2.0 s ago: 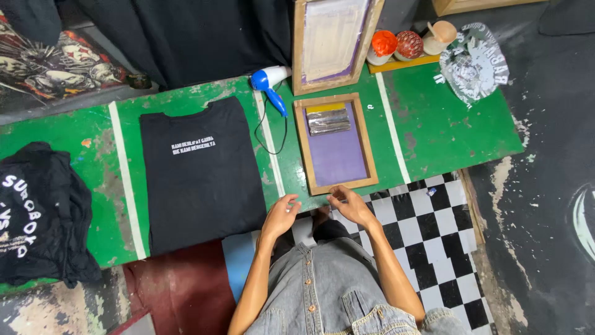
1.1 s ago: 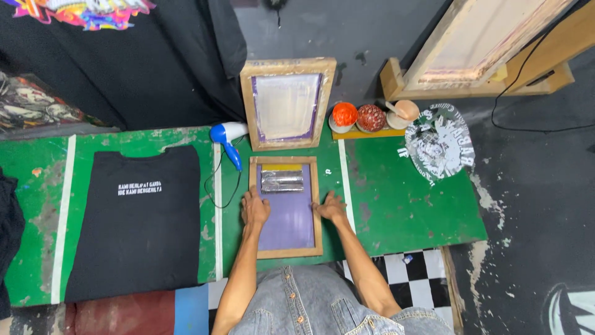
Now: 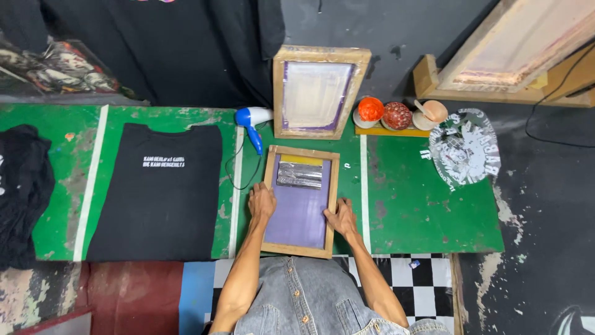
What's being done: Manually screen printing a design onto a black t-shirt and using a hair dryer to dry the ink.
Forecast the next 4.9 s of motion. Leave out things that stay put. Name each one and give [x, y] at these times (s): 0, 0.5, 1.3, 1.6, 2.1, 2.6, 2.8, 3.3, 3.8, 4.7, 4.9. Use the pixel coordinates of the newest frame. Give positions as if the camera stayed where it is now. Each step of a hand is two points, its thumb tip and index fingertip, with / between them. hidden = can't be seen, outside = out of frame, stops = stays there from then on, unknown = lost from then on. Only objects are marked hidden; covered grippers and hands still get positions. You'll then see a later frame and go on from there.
wooden printing screen with purple mesh: [299, 200] [230, 188] [147, 190] [150, 187] [156, 186] [152, 182] [151, 177] stops
metal squeegee with yellow blade: [300, 173] [300, 173] [300, 173] [300, 173] [300, 173] [300, 173] [300, 173] [175, 163] [174, 165] [159, 218] [168, 215]
left hand: [272, 190]/[264, 187] [212, 179]/[206, 177] [140, 184]/[135, 181] [143, 181]/[138, 177] [146, 181]/[141, 178] [154, 185]/[145, 168] [161, 186]/[163, 163] [174, 176]/[180, 152] [175, 167]/[179, 155] [162, 224]/[166, 209] [173, 222]/[176, 210]
right hand: [325, 210]/[334, 208] [266, 198]/[277, 196] [190, 199]/[204, 198] [194, 197]/[208, 197] [196, 194]/[209, 196] [188, 191]/[201, 182] [188, 187]/[196, 173] [191, 190]/[196, 176] [191, 195]/[198, 182] [195, 188]/[200, 175] [195, 187]/[200, 174]

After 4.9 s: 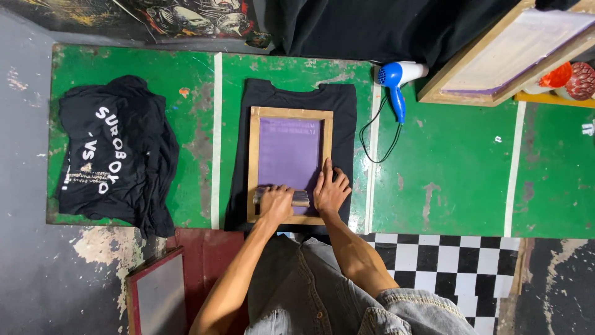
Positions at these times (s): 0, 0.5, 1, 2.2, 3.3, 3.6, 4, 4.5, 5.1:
metal squeegee with yellow blade: [282, 197] [285, 131] [281, 190] [284, 175] [286, 162] [287, 132] [285, 185] [287, 195] [286, 136]
left hand: [288, 204]/[288, 192] [290, 138]/[294, 125] [286, 199]/[289, 181] [290, 182]/[293, 163] [286, 175]/[288, 171] [291, 142]/[292, 131] [288, 185]/[289, 178] [291, 207]/[289, 198] [290, 141]/[291, 127]

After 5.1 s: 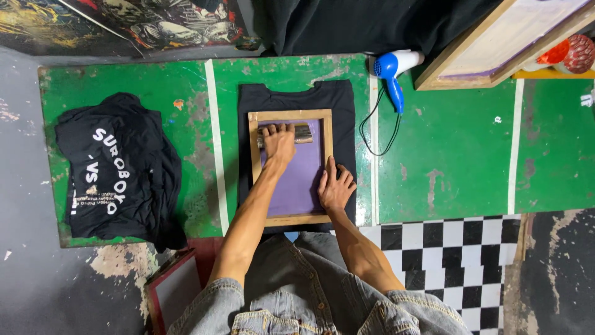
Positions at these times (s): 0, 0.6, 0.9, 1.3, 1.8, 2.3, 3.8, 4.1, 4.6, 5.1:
metal squeegee with yellow blade: [284, 135] [285, 209] [285, 197] [292, 136] [287, 143] [295, 138] stops
left hand: [288, 140]/[289, 125] [289, 211]/[291, 196] [291, 203]/[287, 196] [295, 140]/[297, 124] [290, 166]/[295, 130] [293, 219]/[286, 198] [285, 212]/[284, 200] [281, 217]/[285, 205] stops
right hand: [325, 171]/[331, 156] [322, 170]/[327, 155] [322, 170]/[328, 155] [321, 170]/[327, 155] [320, 173]/[326, 158] [321, 171]/[327, 155] [326, 215]/[327, 204] [324, 211]/[327, 200] [326, 214]/[328, 202] [325, 218]/[327, 207]

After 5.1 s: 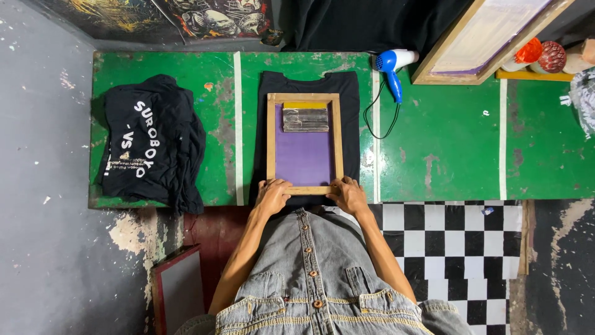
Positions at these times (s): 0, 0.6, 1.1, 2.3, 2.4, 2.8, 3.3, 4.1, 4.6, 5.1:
metal squeegee with yellow blade: [305, 117] [305, 117] [305, 117] [304, 119] [302, 130] [299, 177] [295, 130] [297, 151] [298, 179] [300, 134]
left hand: [291, 196]/[290, 186] [294, 196]/[289, 186] [288, 149]/[291, 129] [299, 133]/[302, 119] [299, 142]/[300, 131] [294, 187]/[299, 174] [292, 141]/[293, 138] [295, 163]/[298, 152] [296, 194]/[298, 177] [297, 150]/[299, 144]
right hand: [329, 196]/[331, 187] [326, 196]/[330, 185] [333, 153]/[335, 139] stops

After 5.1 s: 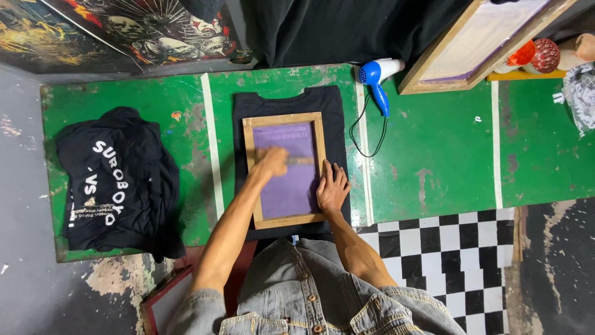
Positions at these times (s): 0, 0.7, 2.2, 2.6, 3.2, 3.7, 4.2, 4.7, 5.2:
metal squeegee with yellow blade: [285, 158] [287, 195] [288, 199] [290, 208] [285, 141] [285, 187] [285, 191] [286, 142] [285, 142]
left hand: [283, 169]/[285, 161] [284, 201]/[288, 185] [284, 207]/[286, 188] [287, 213]/[290, 199] [281, 150]/[282, 142] [281, 194]/[284, 178] [282, 200]/[283, 194] [283, 145]/[285, 134] [277, 151]/[284, 131]

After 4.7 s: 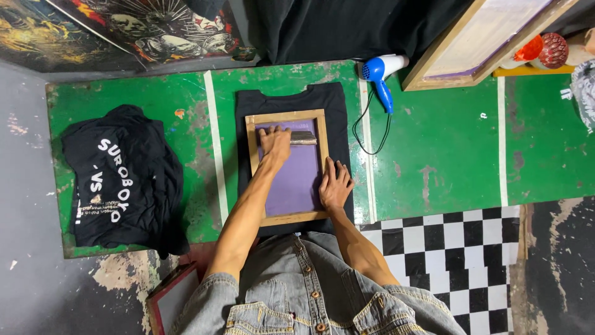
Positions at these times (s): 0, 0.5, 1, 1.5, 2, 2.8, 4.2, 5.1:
left hand: [285, 142]/[288, 131] [279, 148]/[286, 128] [279, 186]/[281, 160] [296, 215]/[284, 201] [284, 216]/[282, 201] [281, 217]/[278, 208] [278, 220]/[273, 211] [284, 214]/[277, 206]
right hand: [326, 172]/[328, 156] [327, 171]/[329, 155] [326, 170]/[328, 155] [319, 192]/[328, 173] [318, 217]/[322, 205] [315, 218]/[321, 204] [313, 219]/[320, 203] [310, 219]/[315, 201]

